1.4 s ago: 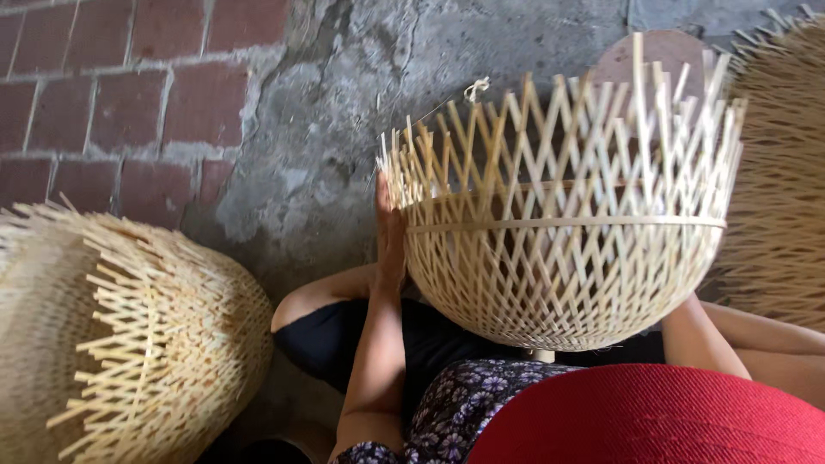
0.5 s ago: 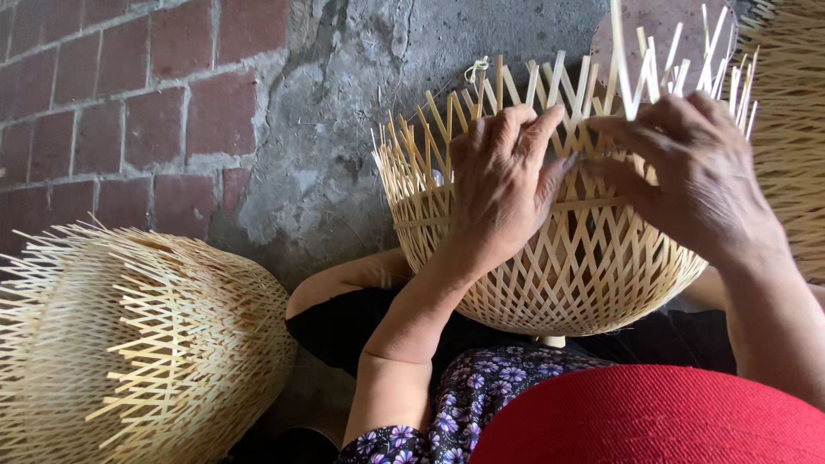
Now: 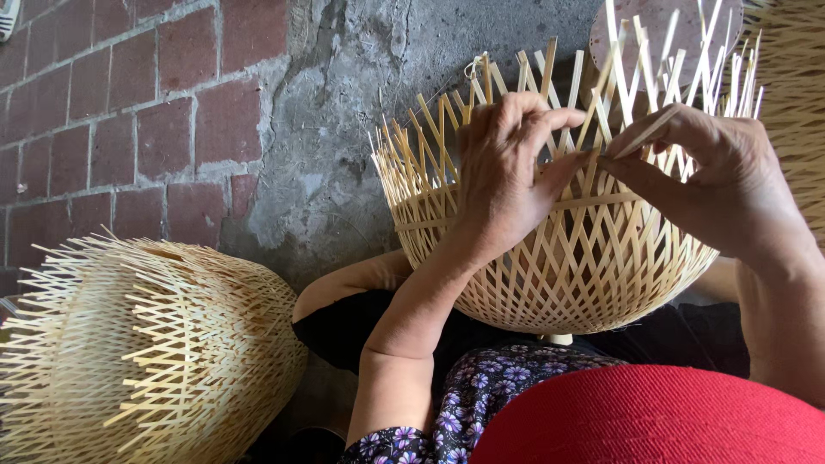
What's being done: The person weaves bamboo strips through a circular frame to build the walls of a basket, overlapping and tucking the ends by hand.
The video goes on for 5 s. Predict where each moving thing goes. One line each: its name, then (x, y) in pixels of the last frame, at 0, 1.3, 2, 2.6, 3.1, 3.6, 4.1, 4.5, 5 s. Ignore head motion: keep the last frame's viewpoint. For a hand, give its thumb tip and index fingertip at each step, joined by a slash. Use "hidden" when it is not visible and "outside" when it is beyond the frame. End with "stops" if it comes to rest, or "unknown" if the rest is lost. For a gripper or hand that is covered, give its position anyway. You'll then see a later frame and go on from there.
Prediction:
left hand: (584, 162)/(575, 117) (601, 148)/(570, 71) (584, 149)/(575, 93) (568, 151)/(526, 83) (587, 162)/(554, 91) (572, 147)/(556, 107) (569, 182)/(566, 167) (567, 173)/(554, 140) (570, 179)/(555, 161)
right hand: (619, 168)/(619, 158) (666, 190)/(681, 169) (624, 172)/(613, 163) (602, 165)/(591, 146) (618, 174)/(615, 162) (617, 166)/(611, 160) (582, 166)/(602, 164) (617, 158)/(602, 153) (579, 153)/(586, 149)

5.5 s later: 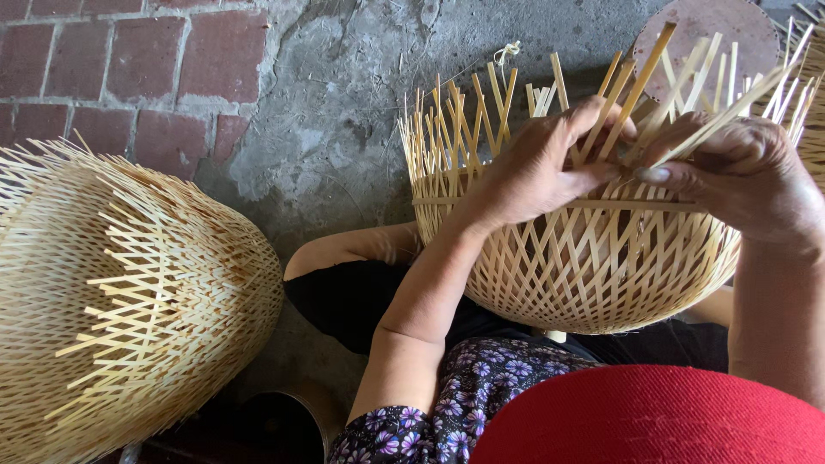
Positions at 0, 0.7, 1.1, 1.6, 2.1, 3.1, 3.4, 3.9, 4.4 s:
left hand: (616, 176)/(622, 131) (597, 173)/(595, 146) (606, 196)/(599, 174) (605, 193)/(596, 179) (597, 194)/(586, 186) (591, 184)/(576, 145) (619, 174)/(618, 127) (638, 170)/(636, 137) (647, 169)/(640, 146)
right hand: (667, 172)/(656, 167) (647, 175)/(644, 162) (607, 170)/(622, 156) (618, 159)/(631, 162) (614, 168)/(616, 164) (643, 162)/(634, 147) (664, 167)/(658, 168) (670, 157)/(681, 135) (675, 143)/(679, 104)

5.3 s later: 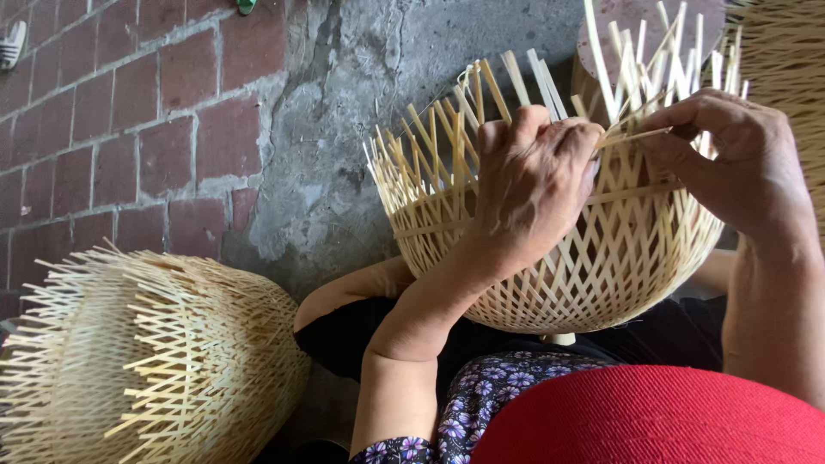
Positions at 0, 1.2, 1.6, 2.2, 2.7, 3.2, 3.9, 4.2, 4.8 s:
partly woven bamboo basket with hoop band: (557, 202) (482, 228) (553, 209) (556, 213) (558, 211) (570, 208) (568, 205) (566, 203) (557, 208)
left hand: (600, 162)/(596, 134) (527, 197)/(516, 177) (602, 188)/(595, 176) (588, 176)/(584, 151) (597, 171)/(588, 135) (596, 172)/(592, 134) (589, 167)/(590, 125) (590, 172)/(583, 149) (590, 172)/(579, 140)
right hand: (650, 140)/(649, 132) (519, 194)/(515, 176) (605, 172)/(602, 151) (638, 176)/(636, 165) (683, 146)/(684, 143) (655, 186)/(661, 185) (638, 189)/(646, 188) (602, 183)/(609, 168) (633, 182)/(633, 185)

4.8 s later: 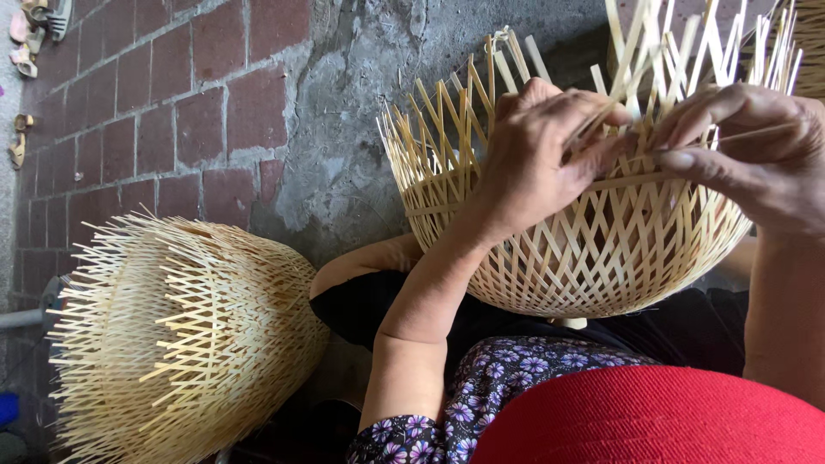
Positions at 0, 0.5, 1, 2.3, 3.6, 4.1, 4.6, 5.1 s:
partly woven bamboo basket with hoop band: (586, 184) (587, 180) (595, 184) (588, 180) (584, 170) (593, 167) (589, 169) (585, 170)
left hand: (627, 143)/(616, 106) (629, 143)/(609, 124) (624, 172)/(603, 157) (619, 139)/(610, 104) (565, 189)/(545, 175) (545, 177)/(527, 171) (543, 179)/(525, 175) (549, 185)/(532, 176)
right hand: (679, 154)/(679, 158) (670, 144)/(682, 144) (607, 156)/(604, 116) (655, 143)/(651, 125) (688, 156)/(700, 154) (670, 162)/(683, 161) (660, 165)/(681, 162) (670, 172)/(680, 163)

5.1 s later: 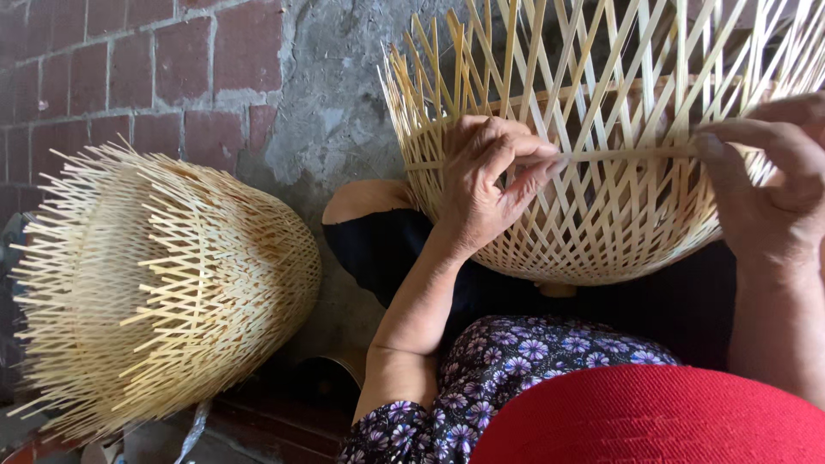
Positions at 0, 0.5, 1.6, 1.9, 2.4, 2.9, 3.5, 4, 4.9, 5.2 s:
partly woven bamboo basket with hoop band: (601, 150) (584, 161) (578, 162) (576, 164) (580, 162) (574, 163) (577, 166) stops
left hand: (562, 164)/(545, 153) (564, 159)/(554, 134) (583, 142)/(570, 110) (583, 132)/(582, 111) (584, 151)/(575, 136) (608, 133)/(592, 87) (621, 142)/(624, 84) (612, 137)/(601, 99) (605, 153)/(602, 106) (597, 157)/(591, 118)
right hand: (690, 156)/(701, 147) (577, 165)/(588, 112) (607, 131)/(627, 124) (616, 140)/(623, 132) (612, 143)/(625, 124) (637, 154)/(646, 147) (636, 171)/(653, 163) (654, 141)/(668, 135) (646, 136)/(658, 126) (642, 142)/(655, 130)

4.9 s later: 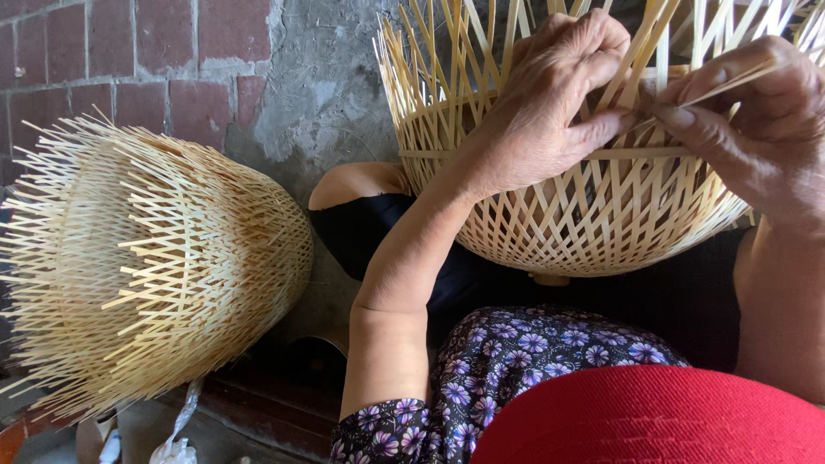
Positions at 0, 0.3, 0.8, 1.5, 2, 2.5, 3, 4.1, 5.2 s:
partly woven bamboo basket with hoop band: (596, 146) (596, 148) (583, 150) (580, 155) (587, 149) (593, 141) (599, 140) (599, 140) (598, 149)
left hand: (630, 129)/(632, 76) (620, 134)/(618, 89) (625, 136)/(616, 97) (624, 150)/(623, 122) (633, 115)/(633, 53) (629, 108)/(630, 79) (636, 138)/(632, 100) (622, 136)/(620, 110) (636, 142)/(632, 61)
right hand: (677, 112)/(693, 102) (672, 118)/(688, 106) (669, 112)/(676, 99) (669, 112)/(685, 95) (671, 109)/(665, 90) (690, 96)/(694, 83) (686, 83)/(697, 90) (659, 108)/(665, 108) (659, 139)/(668, 134)

